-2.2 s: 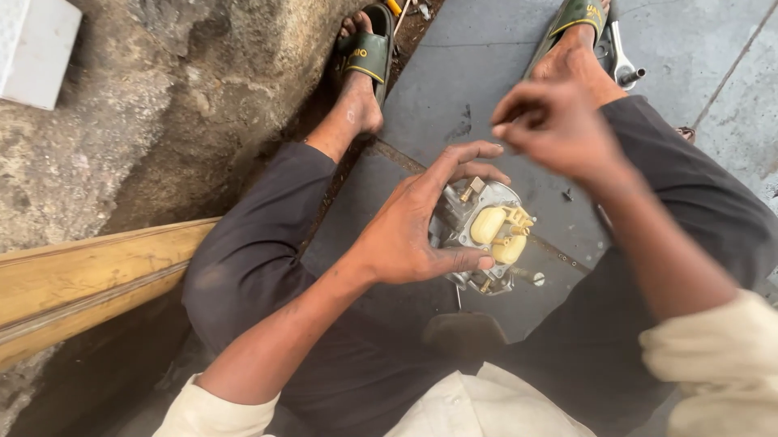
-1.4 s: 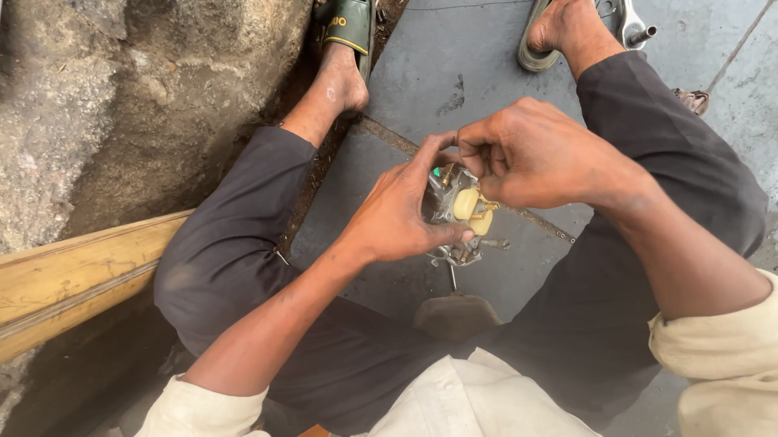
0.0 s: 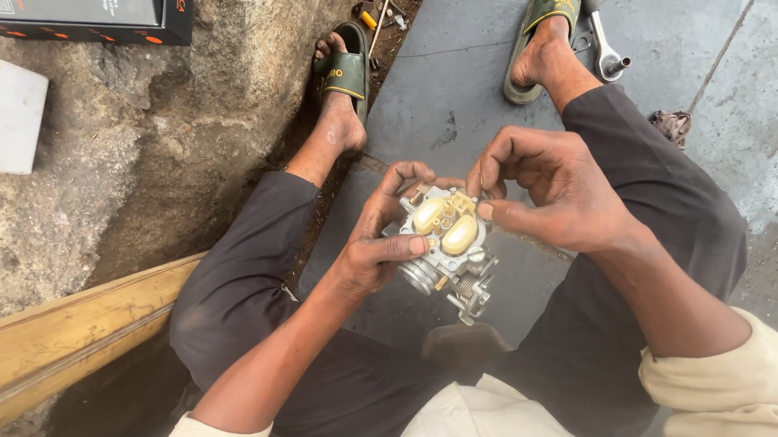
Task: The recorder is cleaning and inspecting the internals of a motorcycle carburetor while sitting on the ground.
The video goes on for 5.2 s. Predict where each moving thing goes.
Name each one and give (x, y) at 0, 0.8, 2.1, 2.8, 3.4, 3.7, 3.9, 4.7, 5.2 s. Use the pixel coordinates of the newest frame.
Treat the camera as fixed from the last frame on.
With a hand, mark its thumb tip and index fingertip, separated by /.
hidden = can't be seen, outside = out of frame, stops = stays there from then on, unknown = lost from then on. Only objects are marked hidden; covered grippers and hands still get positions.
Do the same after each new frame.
metal carburetor with yellow floats: (447, 245) (443, 229) (442, 235) (429, 248) (435, 246) (436, 250) (444, 254) (428, 247) (423, 239)
left hand: (419, 247)/(430, 174) (410, 224)/(422, 168) (389, 207)/(435, 174) (377, 212)/(425, 175) (382, 218)/(422, 172) (388, 226)/(426, 175) (396, 228)/(428, 175) (379, 223)/(422, 177) (372, 213)/(411, 174)
right hand: (486, 213)/(490, 190) (616, 116)/(580, 110) (474, 123)/(481, 115) (546, 106)/(541, 92) (474, 193)/(493, 161) (471, 202)/(493, 159) (474, 201)/(491, 166) (473, 204)/(489, 168) (458, 205)/(477, 172)

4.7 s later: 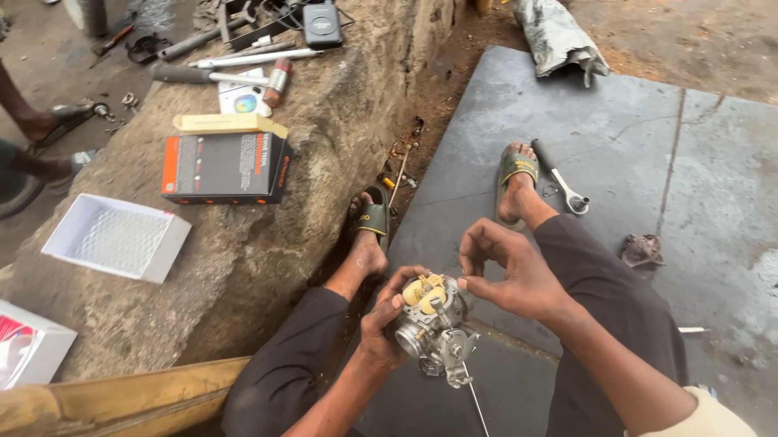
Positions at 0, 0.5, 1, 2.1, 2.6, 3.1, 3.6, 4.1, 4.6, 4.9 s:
left hand: (397, 300)/(426, 274) (393, 297)/(420, 275) (389, 296)/(415, 274) (392, 296)/(419, 276) (394, 297)/(420, 275) (399, 300)/(424, 277) (408, 306)/(433, 276) (416, 304)/(438, 277) (429, 304)/(446, 279) (428, 297)/(444, 276)
right hand: (461, 285)/(466, 259) (450, 285)/(458, 261) (448, 290)/(455, 268) (442, 286)/(441, 277) (445, 286)/(443, 280) (452, 288)/(445, 282) (455, 289)/(446, 284) (457, 289)/(447, 281) (463, 293)/(456, 284) (463, 289)/(455, 279)

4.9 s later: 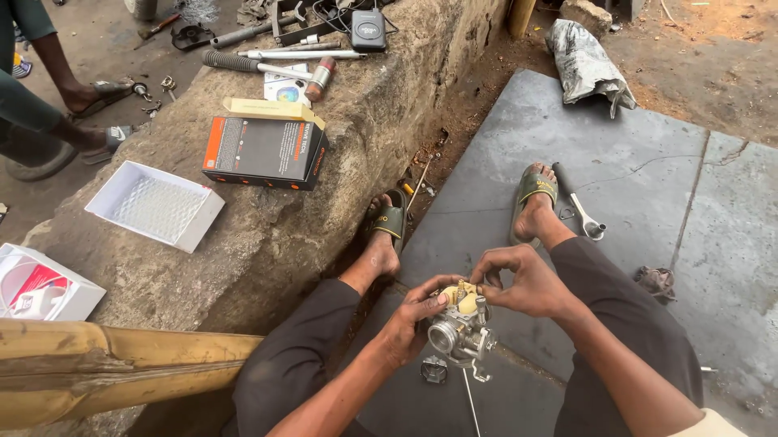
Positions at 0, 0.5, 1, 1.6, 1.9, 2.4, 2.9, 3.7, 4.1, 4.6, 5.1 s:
metal carburetor with yellow floats: (459, 325) (458, 333) (451, 310) (445, 292) (447, 291) (438, 277) (443, 281) (448, 287) (451, 294) (459, 305) (459, 303)
long green-handled screwdriver: (469, 391) (469, 391) (469, 391) (469, 391) (472, 379) (487, 304) (613, 268) (576, 268) (600, 287) (620, 287) (579, 275)
left hand: (447, 299)/(463, 282) (456, 294)/(468, 293) (426, 274)/(446, 276) (405, 270)/(429, 256) (412, 263)/(429, 254) (403, 256)/(421, 248) (407, 254)/(432, 245) (412, 257)/(439, 249) (419, 264)/(444, 257) (432, 271)/(454, 267) (432, 271)/(452, 264)
right hand: (481, 296)/(474, 286) (482, 302)/(472, 295) (475, 263)/(473, 251) (466, 372)/(472, 362) (472, 374)/(472, 366) (487, 301)/(485, 303) (636, 253)/(654, 251) (582, 254)/(601, 252) (573, 254)/(588, 262) (560, 251)/(564, 256) (548, 287)/(554, 287)

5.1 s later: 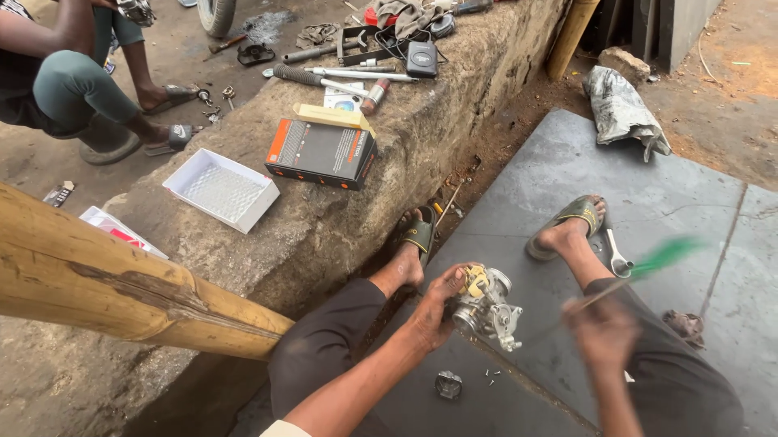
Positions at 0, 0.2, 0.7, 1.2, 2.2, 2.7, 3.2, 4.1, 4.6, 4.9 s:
metal carburetor with yellow floats: (485, 303) (482, 299) (483, 291) (485, 288) (505, 251) (490, 256) (491, 266) (488, 269) stops
long green-handled screwdriver: (604, 293) (525, 357) (517, 378) stops
left hand: (463, 270)/(481, 268) (459, 265)/(477, 263) (464, 261)/(479, 259) (460, 263)/(471, 259) (431, 239)/(458, 223) (449, 253)/(448, 236) (449, 253)/(449, 240) (448, 255)/(448, 244) (447, 257)/(447, 250) (447, 261)/(446, 255)
right hand: (571, 307)/(577, 307) (519, 363)/(525, 358) (524, 367)/(529, 361) (487, 328)/(498, 256) (514, 297)/(514, 196) (499, 295)/(502, 204) (504, 304)/(494, 220) (504, 307)/(492, 226) (501, 307)/(490, 226) (506, 311)/(492, 228)

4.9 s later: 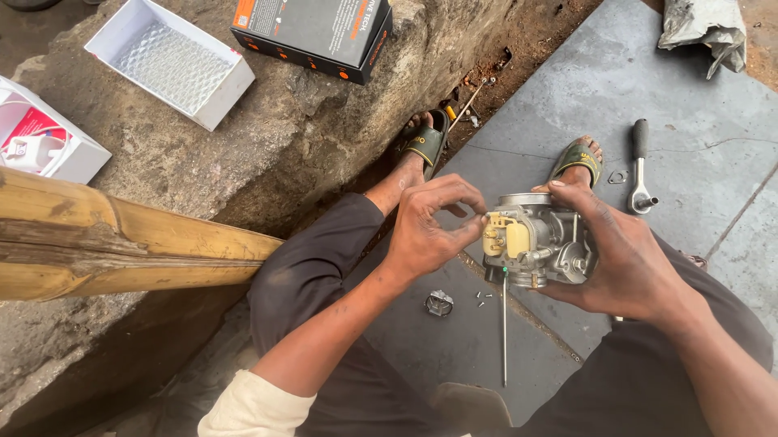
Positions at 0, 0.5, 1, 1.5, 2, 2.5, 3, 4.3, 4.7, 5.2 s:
left hand: (483, 217)/(483, 210) (482, 222)/(482, 218) (486, 227)/(478, 223) (488, 225)/(481, 213) (485, 224)/(474, 195) (483, 224)/(468, 192) (491, 221)/(481, 200) (368, 234)/(364, 230) (368, 212)/(351, 213) (368, 215)/(356, 212)
right hand: (542, 287)/(557, 184) (543, 292)/(554, 184) (541, 293)/(555, 184) (542, 295)/(557, 179) (538, 289)/(556, 178) (533, 288)/(550, 184) (532, 268)/(534, 195) (541, 274)/(557, 201) (533, 280)/(542, 209) (537, 287)/(540, 217)

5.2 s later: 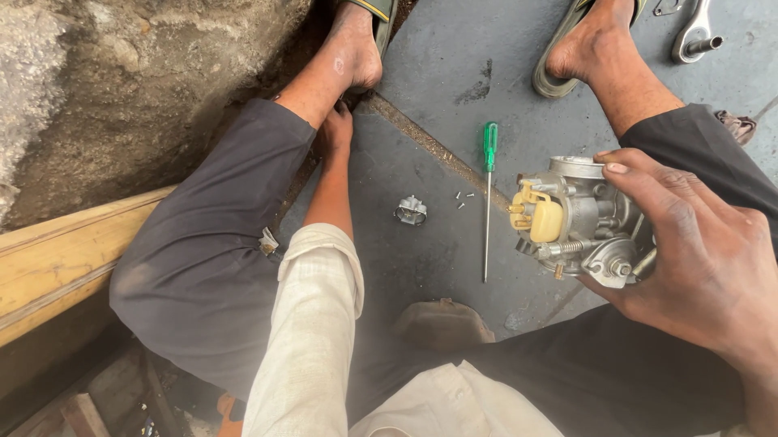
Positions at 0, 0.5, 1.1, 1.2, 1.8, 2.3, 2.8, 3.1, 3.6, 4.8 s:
metal carburetor with yellow floats: (579, 221) (588, 217) (583, 218) (582, 218) (595, 223) (613, 244) (620, 243) (642, 204) (646, 184) (616, 186)
thin wooden stick: hidden hidden (346, 97) (346, 101) (352, 106) (356, 105) (362, 103) outside stops
left hand: (343, 102)/(326, 98) (324, 88)/(319, 99) (341, 112)/(338, 111) (343, 116)/(338, 114) (342, 125)/(339, 113) (373, 116)/(371, 108) (360, 130)/(356, 118) (506, 40)/(505, 14) (639, 116)/(670, 86) (582, 115)/(608, 107)
right hand: (585, 262)/(620, 169) (593, 261)/(635, 165) (591, 263)/(630, 164) (591, 265)/(628, 163) (593, 271)/(644, 160) (602, 297)/(645, 177) (603, 296)/(658, 173) (628, 266)/(720, 137) (622, 248)/(723, 105) (598, 251)/(687, 116)

